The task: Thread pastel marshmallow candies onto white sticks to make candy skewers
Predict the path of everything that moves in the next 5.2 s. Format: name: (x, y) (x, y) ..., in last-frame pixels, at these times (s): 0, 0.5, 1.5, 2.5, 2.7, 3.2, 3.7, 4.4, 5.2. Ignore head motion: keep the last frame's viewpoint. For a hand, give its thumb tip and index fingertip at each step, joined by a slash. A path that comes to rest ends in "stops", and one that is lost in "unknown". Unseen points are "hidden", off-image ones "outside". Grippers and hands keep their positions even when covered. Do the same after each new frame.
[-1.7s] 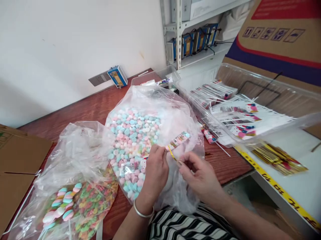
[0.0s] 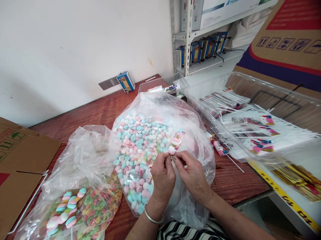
wrapped marshmallow skewer: (176, 142) (165, 188) (153, 189) hidden hidden hidden hidden hidden hidden
clear printed candy wrapper: (139, 175) (139, 175) (139, 175) (132, 179) (130, 180) (138, 175) (140, 175) (139, 176) outside
left hand: (169, 157)/(173, 156) (172, 160)/(174, 166) (156, 192)/(157, 184) (162, 204)/(165, 202) (150, 183)/(154, 171) (145, 170)/(146, 170) (139, 167)/(142, 171) (143, 170)/(146, 173) outside
right hand: (175, 157)/(173, 160) (173, 166)/(177, 168) (156, 190)/(158, 193) (154, 170)/(152, 171) (150, 170)/(149, 172) (153, 168)/(160, 175) (163, 165)/(161, 172) (153, 176)/(147, 175) outside

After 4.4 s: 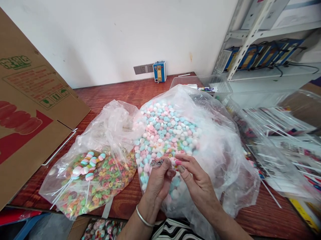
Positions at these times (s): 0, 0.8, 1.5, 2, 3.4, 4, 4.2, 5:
clear printed candy wrapper: (166, 163) outside outside (120, 167) (145, 156) (149, 153) (151, 152) (163, 145)
pastel marshmallow and gummy skewer: hidden hidden hidden (157, 161) (180, 180) (184, 169) (184, 166) (186, 162)
left hand: (169, 159)/(168, 162) (57, 232)/(69, 235) outside (116, 160)/(118, 166) (152, 154)/(152, 159) (160, 150)/(157, 153) (161, 148)/(158, 152) (170, 141)/(169, 143)
right hand: (181, 168)/(175, 165) (91, 189)/(86, 195) (71, 184)/(71, 195) (180, 183)/(175, 178) (217, 195)/(217, 215) (218, 195)/(213, 207) (216, 198)/(208, 200) (212, 192)/(205, 190)

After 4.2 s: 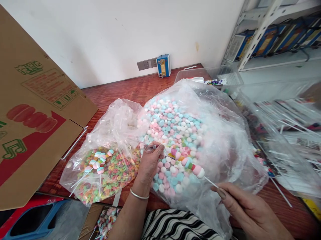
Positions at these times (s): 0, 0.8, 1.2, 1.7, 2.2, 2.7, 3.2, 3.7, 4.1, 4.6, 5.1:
clear printed candy wrapper: (154, 149) (167, 142) (169, 139) (170, 139) (178, 136) (180, 141) (179, 144) (184, 144) stops
pastel marshmallow and gummy skewer: (187, 163) (189, 159) (185, 157) (182, 149) (184, 146) (185, 147) (183, 149) (186, 146) stops
left hand: (163, 145)/(161, 149) (172, 138)/(172, 141) (170, 136)/(174, 137) (172, 135)/(177, 139) (180, 136)/(187, 142) (181, 132)/(185, 134) (176, 134)/(186, 137) (184, 137)/(193, 140) (191, 140)/(195, 143) (192, 139)/(193, 138) (203, 152)/(212, 155)
right hand: (217, 195)/(209, 195) (214, 188)/(208, 186) (210, 183)/(201, 191) (202, 174)/(197, 178) (201, 173)/(196, 167) (205, 171)/(201, 168) (204, 170)/(199, 172) (203, 168)/(198, 167) (202, 164)/(195, 162) (202, 168)/(196, 169) (202, 161)/(194, 159)

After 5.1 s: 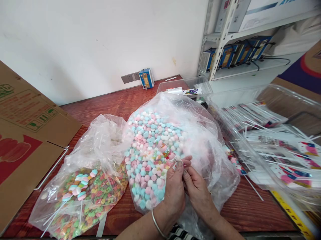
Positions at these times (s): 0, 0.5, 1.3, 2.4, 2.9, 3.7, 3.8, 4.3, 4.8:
clear printed candy wrapper: (165, 157) (169, 155) (174, 154) (202, 166) (194, 159) (218, 175) (219, 173) (213, 167) (203, 159)
pastel marshmallow and gummy skewer: (165, 157) (169, 155) (174, 154) (202, 169) (194, 163) (217, 175) (217, 174) (211, 168) (202, 161)
gold twist tie: hidden hidden hidden hidden (211, 195) (205, 175) (203, 171) (200, 175) (195, 170)
left hand: (181, 162)/(189, 162) (179, 162)/(186, 157) (183, 165)/(188, 162) (211, 188)/(209, 180) (202, 177)/(201, 172) (194, 176)/(198, 182) (194, 177)/(198, 181) (193, 177)/(200, 169) (197, 170)/(197, 169)
right hand: (181, 170)/(176, 168) (183, 163)/(181, 168) (187, 168)/(184, 173) (244, 197)/(237, 191) (216, 199)/(218, 201) (211, 189)/(206, 189) (205, 182)/(200, 181) (200, 176)/(200, 175) (201, 176)/(201, 172)

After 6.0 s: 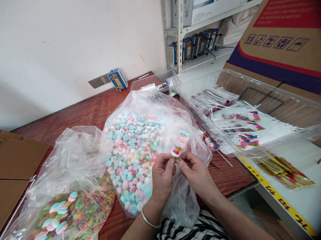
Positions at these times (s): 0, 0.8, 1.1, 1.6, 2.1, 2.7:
clear printed candy wrapper: (180, 145) (163, 196) (164, 162) outside hidden hidden
pastel marshmallow and gummy skewer: (179, 147) (163, 196) (165, 165) outside hidden hidden
gold twist tie: (175, 159) (173, 173) (172, 179) hidden hidden hidden
left hand: (173, 159)/(174, 158) (132, 178)/(180, 176) (163, 172)/(170, 154) outside outside (165, 191)/(164, 187)
right hand: (176, 158)/(177, 162) (176, 177)/(176, 183) (172, 181)/(177, 186) (162, 164)/(162, 163) (179, 164)/(180, 168) (190, 183)/(194, 188)

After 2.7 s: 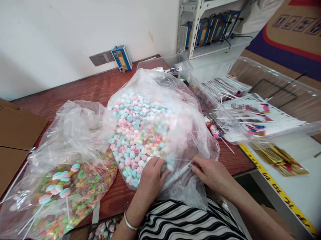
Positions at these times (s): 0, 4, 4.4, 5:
small bunch of printed candy wrappers: hidden (247, 104) (262, 92) (142, 155)
large plastic bag of pastel marshmallows: (160, 133) (157, 126) stops
right hand: (193, 164)/(195, 169) (257, 117)/(252, 119) (268, 103)/(267, 107) (159, 143)/(156, 144)

